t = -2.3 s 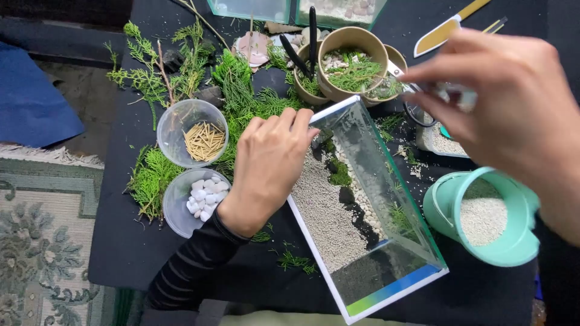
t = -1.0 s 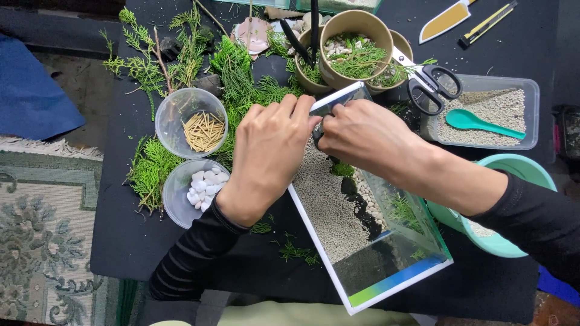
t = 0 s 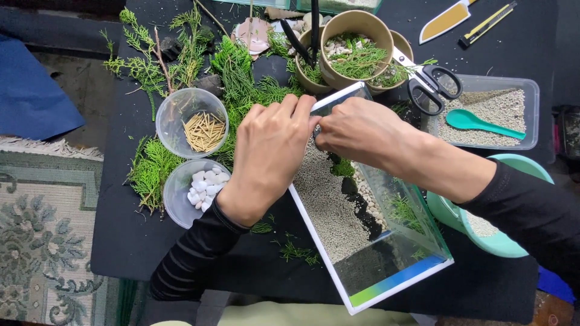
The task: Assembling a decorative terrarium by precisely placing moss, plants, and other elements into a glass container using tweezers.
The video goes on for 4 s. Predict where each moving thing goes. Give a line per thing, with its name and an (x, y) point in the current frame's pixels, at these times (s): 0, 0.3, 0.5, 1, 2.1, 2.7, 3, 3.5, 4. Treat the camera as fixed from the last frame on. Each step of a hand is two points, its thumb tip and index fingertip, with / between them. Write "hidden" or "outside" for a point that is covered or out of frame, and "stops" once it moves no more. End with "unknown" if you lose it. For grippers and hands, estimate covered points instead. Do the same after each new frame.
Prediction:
metal tweezers: hidden hidden hidden hidden (357, 36) (350, 37) (351, 35) (409, 35) (395, 60)
small pale pebble: hidden hidden hidden hidden hidden hidden hidden (366, 37) (358, 55)
left hand: (316, 122)/(309, 105) (316, 121)/(309, 104) (316, 122)/(310, 103) (318, 119)/(309, 107) (316, 118)/(311, 104) (317, 116)/(310, 105) (317, 115)/(311, 105) (316, 116)/(311, 104) (334, 113)/(320, 85)
right hand: (332, 135)/(344, 139) (329, 135)/(346, 141) (329, 136)/(343, 139) (415, 130)/(355, 118) (362, 37)/(363, 27) (355, 38)/(350, 34) (356, 36)/(354, 27) (404, 38)/(407, 25) (388, 65)/(387, 50)

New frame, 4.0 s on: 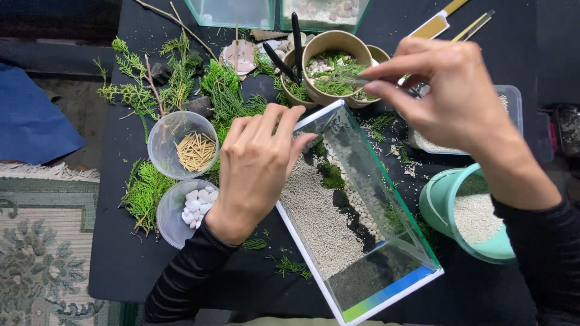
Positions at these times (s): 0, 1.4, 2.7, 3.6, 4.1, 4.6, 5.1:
metal tweezers: (367, 82) (356, 103) (359, 160) (358, 172) hidden hidden hidden
small pale pebble: (332, 80) (320, 100) (332, 158) hidden hidden hidden hidden
left hand: (314, 134)/(299, 108) (288, 116)/(281, 94) (294, 118)/(289, 105) (294, 119)/(289, 110) stops
right hand: (361, 88)/(359, 74) (359, 114)/(355, 97) (368, 164)/(368, 157) (391, 174)/(389, 176) (360, 181)/(359, 177) (355, 186)/(362, 183) (367, 200)/(366, 197)

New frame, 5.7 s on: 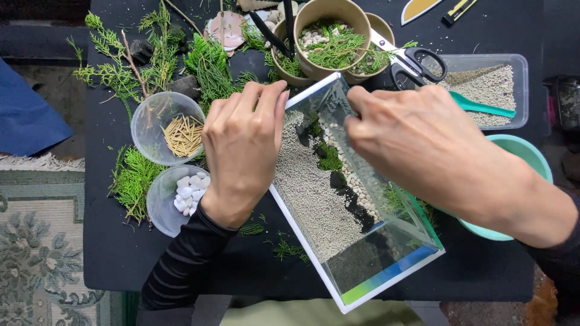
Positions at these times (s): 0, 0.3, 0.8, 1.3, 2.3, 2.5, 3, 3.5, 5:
left hand: (286, 96)/(282, 87) (287, 97)/(281, 86) (286, 95)/(284, 84) (286, 95)/(284, 82) (297, 105)/(293, 88) (296, 106)/(292, 89) (297, 105)/(292, 88) (296, 106)/(292, 90) (300, 96)/(296, 70)
right hand: (371, 123)/(383, 126) (355, 123)/(362, 127) (338, 120)/(355, 120) (340, 117)/(350, 118) (330, 129)/(329, 127) (326, 130)/(330, 129) (328, 135)/(342, 137) (321, 142)/(333, 138) (339, 127)/(346, 129)

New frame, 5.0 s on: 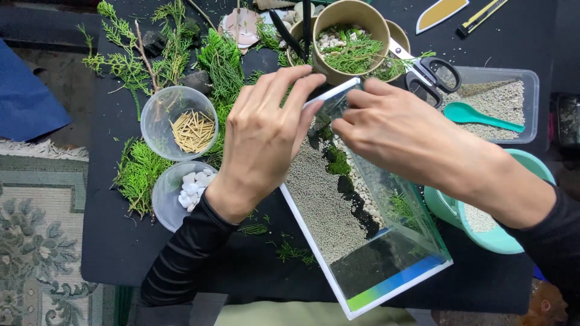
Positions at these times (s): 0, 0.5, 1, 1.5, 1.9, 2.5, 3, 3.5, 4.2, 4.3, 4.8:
right hand: (355, 134)/(361, 137) (342, 139)/(358, 144) (327, 132)/(351, 146) (322, 134)/(350, 143) (322, 132)/(350, 142) (322, 133)/(353, 144) (321, 129)/(352, 140) (321, 127)/(351, 139) stops

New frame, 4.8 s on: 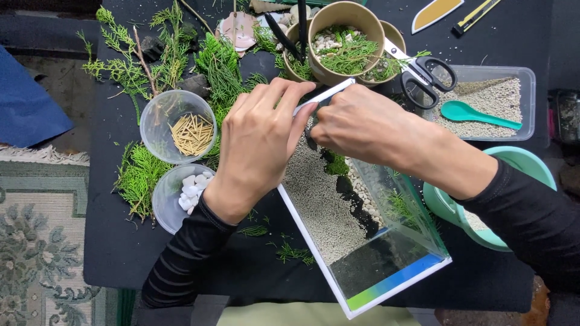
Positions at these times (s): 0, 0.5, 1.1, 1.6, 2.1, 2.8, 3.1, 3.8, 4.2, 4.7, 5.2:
glass terrarium tank with white rim: (356, 197) (357, 197) (357, 198) (359, 198) (363, 201) (357, 197) (357, 198) (349, 198) (344, 199) (335, 202) (337, 202)
metal tweezers: hidden hidden hidden hidden (410, 155) (445, 191) (454, 209) (449, 234) (437, 253) (430, 262) (412, 210)
left hand: (312, 106)/(310, 86) (313, 105)/(310, 87) (313, 105)/(310, 87) (316, 106)/(313, 88) (326, 114)/(320, 92) (296, 125)/(288, 104) (288, 123)/(280, 114) (291, 117)/(288, 100) (294, 110)/(293, 96) (296, 104)/(300, 90) (367, 157)/(371, 125)
right hand: (319, 125)/(351, 139) (318, 127)/(349, 139) (318, 130)/(348, 141) (366, 139)/(365, 146) (425, 174)/(419, 165) (453, 201)/(462, 200) (457, 216)/(469, 213) (453, 238)/(461, 236) (444, 256)/(450, 250) (444, 260)/(433, 253) (418, 217)/(424, 211)

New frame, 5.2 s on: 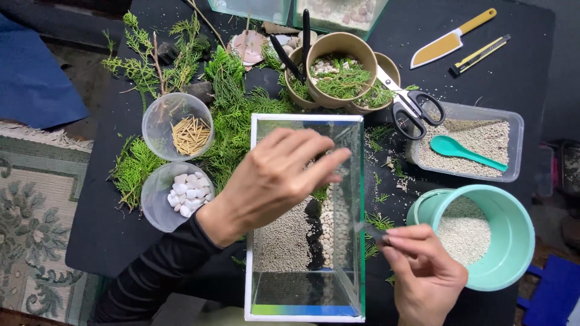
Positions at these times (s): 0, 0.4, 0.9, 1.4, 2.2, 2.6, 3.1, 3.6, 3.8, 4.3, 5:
metal tweezers: (381, 236) (372, 212) (372, 213) (362, 52) (327, 66) (328, 65) (327, 64) (339, 132) (337, 135) hidden hidden
left hand: (339, 179)/(343, 149) (329, 179)/(347, 171) (332, 176)/(347, 152) (309, 144)/(302, 110) (309, 139)/(301, 109) (308, 138)/(302, 109) (308, 138)/(301, 109) (304, 136)/(301, 109) (304, 136)/(301, 109) (302, 137)/(299, 110) (299, 135)/(298, 109)
right hand: (386, 245)/(392, 239) (370, 213)/(378, 205) (365, 219)/(377, 209) (349, 57)/(349, 48) (330, 63)/(325, 59) (332, 66)/(329, 60) (339, 63)/(331, 60) (357, 157)/(348, 148) (350, 155)/(346, 145) (331, 137)/(346, 151) (327, 132)/(341, 147)

